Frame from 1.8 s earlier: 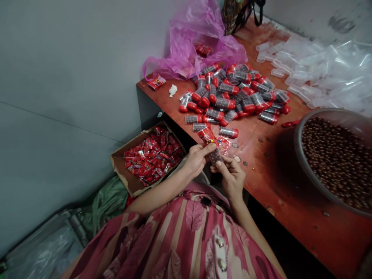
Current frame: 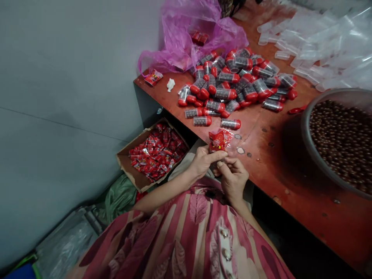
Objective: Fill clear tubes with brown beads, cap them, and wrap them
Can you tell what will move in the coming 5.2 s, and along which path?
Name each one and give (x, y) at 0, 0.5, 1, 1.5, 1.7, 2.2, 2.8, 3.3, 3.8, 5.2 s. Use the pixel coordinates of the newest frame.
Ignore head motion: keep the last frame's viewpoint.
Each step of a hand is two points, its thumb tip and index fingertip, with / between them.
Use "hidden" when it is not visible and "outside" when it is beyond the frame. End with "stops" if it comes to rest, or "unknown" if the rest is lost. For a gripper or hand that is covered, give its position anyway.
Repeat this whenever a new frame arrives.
red-capped tube of brown beads: (217, 158) (214, 160) (214, 162) (214, 156) (218, 153) (223, 153) (222, 153) (217, 157) (214, 153) (204, 155)
red printed wrapper sleeve: (217, 142) (216, 142) (219, 146) (212, 140) (213, 135) (217, 136) (216, 136) (212, 142) (206, 139) (200, 148)
left hand: (226, 153)/(228, 154) (220, 151)/(220, 154) (224, 158)/(219, 162) (218, 149)/(221, 149) (217, 142)/(224, 144) (221, 145)/(219, 149) (221, 148)/(220, 153) (218, 149)/(219, 154) (214, 149)/(218, 152) (201, 152)/(205, 154)
right hand: (219, 162)/(222, 162) (233, 148)/(232, 140) unknown

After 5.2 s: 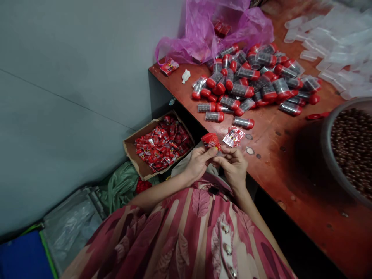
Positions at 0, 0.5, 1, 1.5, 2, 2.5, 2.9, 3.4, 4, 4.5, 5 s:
red-capped tube of brown beads: (244, 123) (244, 123) (244, 123) (244, 123) (247, 114) (239, 128) (231, 141) (233, 142) (236, 144) (237, 143) (233, 142)
red printed wrapper sleeve: hidden (237, 135) (248, 134) (224, 132) (214, 131) (215, 130) (219, 126) (225, 125) (236, 127) (239, 126) (234, 129)
left hand: (213, 145)/(216, 148) (236, 144)/(238, 134) (243, 140)/(247, 135) (229, 131)/(222, 140) (219, 129)/(213, 135) (216, 122)/(215, 128) (221, 121)/(220, 127) (230, 123)/(226, 129) (241, 135)/(237, 139) (243, 138)/(238, 143) (240, 139)/(235, 142)
right hand: (216, 158)/(225, 153) (254, 152)/(253, 151) (249, 139)/(255, 133) (240, 134)/(247, 131) (246, 114)/(254, 113) unknown

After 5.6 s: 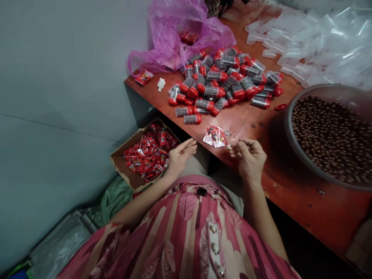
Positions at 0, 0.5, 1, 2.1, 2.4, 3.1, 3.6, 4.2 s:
red-capped tube of brown beads: (219, 105) (219, 105) (219, 105) (216, 144) (220, 146) (218, 145) (215, 146) (211, 147)
red printed wrapper sleeve: (216, 136) (219, 133) (207, 135) (208, 129) (217, 129) (216, 130) (213, 131) (209, 136)
left hand: (193, 144)/(193, 137) (219, 138)/(221, 135) (205, 134)/(205, 141) (211, 127)/(209, 133) (221, 136)/(220, 137) (221, 139)/(218, 147) (219, 139)/(216, 145) (213, 142)/(208, 148)
right hand: (238, 143)/(240, 143) (230, 136)/(231, 134) (213, 122)/(215, 122) (216, 146)/(215, 146) (220, 149)/(220, 147) (218, 147)/(218, 150) (216, 149)/(217, 148) (213, 150)/(215, 148)

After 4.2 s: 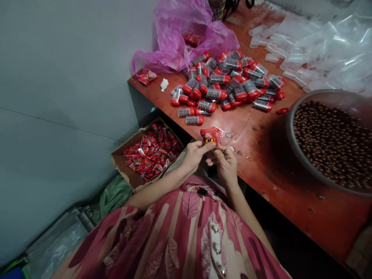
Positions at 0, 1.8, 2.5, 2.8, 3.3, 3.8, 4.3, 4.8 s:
red-capped tube of brown beads: (194, 120) (194, 120) (201, 125) (204, 145) (216, 147) (212, 146) (207, 146) hidden
red printed wrapper sleeve: hidden (192, 141) (179, 133) (191, 129) (209, 131) (211, 132) (203, 136) hidden
left hand: (214, 143)/(209, 150) (194, 140)/(190, 148) (179, 129)/(180, 133) (192, 127)/(193, 131) (214, 138)/(213, 140) (214, 141)/(213, 144) (211, 146)/(209, 150) (194, 148)/(196, 140)
right hand: (214, 151)/(216, 149) (197, 125)/(200, 126) (197, 128)/(200, 124) (201, 150)/(205, 146) (210, 151)/(219, 143) (211, 148)/(221, 141) (209, 150)/(217, 147) (223, 142)/(225, 146)

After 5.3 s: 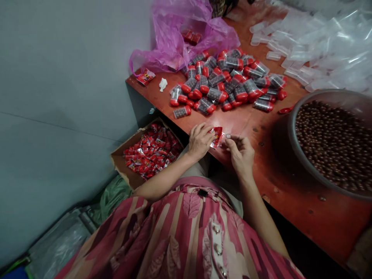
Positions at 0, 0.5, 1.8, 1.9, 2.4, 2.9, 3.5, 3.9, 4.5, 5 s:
red-capped tube of brown beads: (182, 112) (182, 112) (182, 112) (182, 112) (182, 112) (184, 107) (209, 131) (217, 154) (219, 150) (219, 150)
red printed wrapper sleeve: (216, 136) (200, 136) (178, 138) (178, 139) (173, 135) (166, 134) (196, 138) (196, 135) (207, 134) (214, 134)
left hand: (216, 137)/(216, 134) (198, 135)/(201, 140) (175, 137)/(177, 140) (175, 137)/(179, 143) (170, 132)/(174, 137) (162, 131)/(167, 137) (195, 136)/(198, 142) (199, 133)/(198, 138) (211, 135)/(209, 138) (219, 141)/(216, 142)
right hand: (226, 140)/(230, 138) (204, 133)/(208, 126) unknown

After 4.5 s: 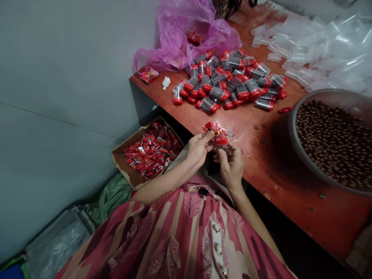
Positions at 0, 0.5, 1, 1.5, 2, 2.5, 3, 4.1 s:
red-capped tube of brown beads: (221, 146) (221, 146) (217, 145) (212, 146) hidden hidden hidden hidden
red printed wrapper sleeve: hidden hidden hidden hidden (215, 132) (218, 132) (207, 127) (196, 125)
red-capped tube of brown beads: (210, 105) (210, 105) (210, 105) (210, 105) (210, 105) (210, 105) (210, 105) (210, 139)
left hand: (214, 131)/(212, 135) (221, 137)/(218, 138) (219, 136)/(216, 141) (215, 140)/(213, 143) (194, 142)/(198, 140) (219, 133)/(219, 128) (208, 128)/(209, 133) (195, 120)/(196, 125)
right hand: (220, 152)/(226, 143) (219, 151)/(228, 145) (216, 149)/(225, 147) (214, 152)/(221, 148) (216, 147)/(220, 147) (230, 136)/(233, 135) (216, 122)/(219, 119) (205, 141)/(207, 145)

